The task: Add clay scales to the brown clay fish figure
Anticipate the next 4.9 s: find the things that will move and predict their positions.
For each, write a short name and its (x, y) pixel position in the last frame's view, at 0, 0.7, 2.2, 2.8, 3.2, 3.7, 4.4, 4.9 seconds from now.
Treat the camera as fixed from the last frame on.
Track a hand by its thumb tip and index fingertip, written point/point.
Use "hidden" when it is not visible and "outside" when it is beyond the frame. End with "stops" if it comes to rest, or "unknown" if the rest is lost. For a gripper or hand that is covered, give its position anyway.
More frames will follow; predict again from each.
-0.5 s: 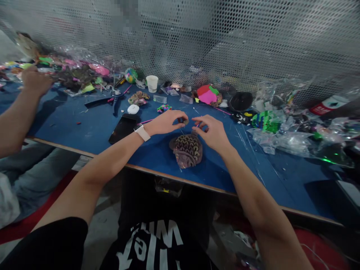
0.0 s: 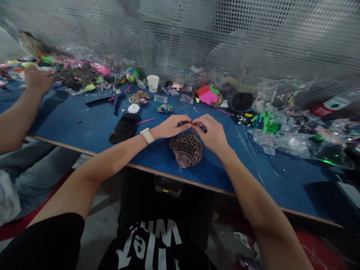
small dark clay piece: (191, 123) (182, 122) (179, 123) (176, 124) (175, 123) (174, 122) (192, 123) (179, 118)
left hand: (192, 125)/(192, 127) (186, 123)/(185, 126) (185, 126)/(180, 125) (177, 129)/(176, 125) (177, 128)/(175, 123) (177, 126)/(175, 124) (195, 125)/(191, 125) (183, 119)/(182, 122)
right hand: (193, 126)/(190, 125) (207, 113)/(203, 111) (195, 119)/(199, 121) (196, 119)/(198, 124) (197, 118)/(196, 118) (195, 121)/(194, 122) (192, 124)/(192, 127) (211, 111)/(213, 112)

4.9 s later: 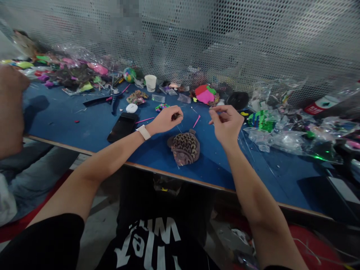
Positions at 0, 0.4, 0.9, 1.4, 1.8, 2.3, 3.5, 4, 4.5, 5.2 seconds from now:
small dark clay piece: (177, 116) (189, 120) (180, 115) (190, 119) (189, 120) (178, 121) hidden (192, 123) (190, 122) (189, 121)
left hand: (181, 118)/(179, 120) (190, 120)/(189, 123) (184, 116)/(187, 118) (189, 120)/(188, 122) (189, 121)/(187, 124) (179, 123)/(179, 125) (189, 118)/(191, 113) (194, 123)/(191, 123) (193, 124)/(190, 122) (187, 125)/(189, 125)
right hand: (208, 109)/(209, 111) (190, 122)/(188, 123) (197, 117)/(195, 114) (191, 122)/(189, 121) (191, 121)/(190, 123) (197, 115)/(198, 117) (196, 115)/(199, 118) (190, 122)/(195, 121) (189, 122)/(188, 126) (187, 125)/(190, 119)

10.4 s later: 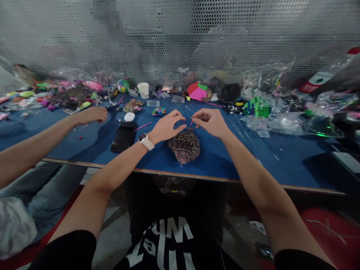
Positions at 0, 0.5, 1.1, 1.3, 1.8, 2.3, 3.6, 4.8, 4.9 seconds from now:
brown clay fish figure: (185, 146) (185, 147) (184, 140) (183, 139) (180, 132) (180, 132) (183, 134) (185, 138) (185, 138)
small dark clay piece: (192, 118) (197, 124) (197, 128) (196, 128) (194, 130) (192, 131) hidden hidden hidden
left hand: (185, 126)/(185, 122) (190, 133)/(186, 131) (188, 128)/(186, 125) (188, 127)/(186, 125) (182, 119)/(181, 118) (183, 119)/(181, 118) (185, 120)/(183, 122) (187, 121)/(187, 117) (188, 122)/(188, 117)
right hand: (189, 121)/(192, 120) (196, 127)/(195, 126) (196, 132)/(196, 130) (196, 131)/(196, 130) (195, 132)/(194, 132) (193, 133)/(193, 134) (190, 131)/(190, 129) (186, 124)/(186, 119) (188, 122)/(185, 120)

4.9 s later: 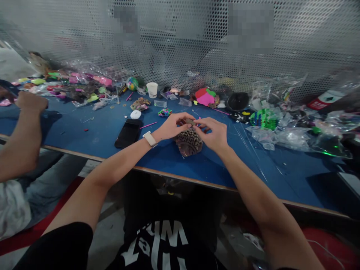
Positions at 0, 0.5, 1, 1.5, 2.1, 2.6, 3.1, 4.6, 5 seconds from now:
brown clay fish figure: (189, 140) (189, 140) (189, 140) (189, 140) (190, 141) (188, 141) (186, 128) (189, 130) (189, 130)
left hand: (195, 125)/(195, 121) (188, 125)/(189, 127) (176, 128)/(173, 126) (186, 127)/(189, 125) (190, 132)/(187, 128) (194, 131)/(191, 127) (188, 116)/(186, 114) (193, 120)/(191, 117) (193, 120)/(191, 118)
right hand: (194, 125)/(192, 123) (207, 120)/(209, 120) (204, 116)/(205, 121) (196, 123)/(199, 120) (197, 119)/(202, 127) (202, 117)/(204, 122) (203, 121)/(202, 121) unknown

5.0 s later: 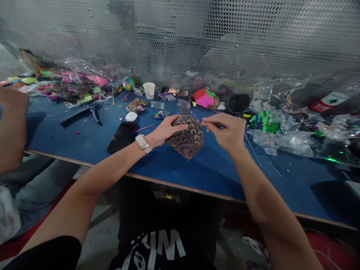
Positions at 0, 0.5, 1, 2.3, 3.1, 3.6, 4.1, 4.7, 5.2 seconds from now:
brown clay fish figure: (186, 136) (186, 145) (176, 158) (176, 159) (176, 159) (176, 159) (176, 159) (178, 160) (180, 148)
left hand: (191, 124)/(188, 121) (192, 132)/(191, 128) (191, 142)/(182, 143) (188, 127)/(191, 126) (189, 127)/(190, 127) (188, 126)/(191, 123) (185, 131)/(182, 131) (189, 150)/(184, 142) (187, 136)/(185, 132)
right hand: (202, 121)/(200, 123) (200, 125)/(199, 124) (194, 130)/(192, 134) (189, 128)/(188, 131) (188, 129)/(188, 129) (190, 127)/(190, 127) (194, 125)/(196, 125) (197, 127)/(197, 124) (194, 141)/(193, 140)

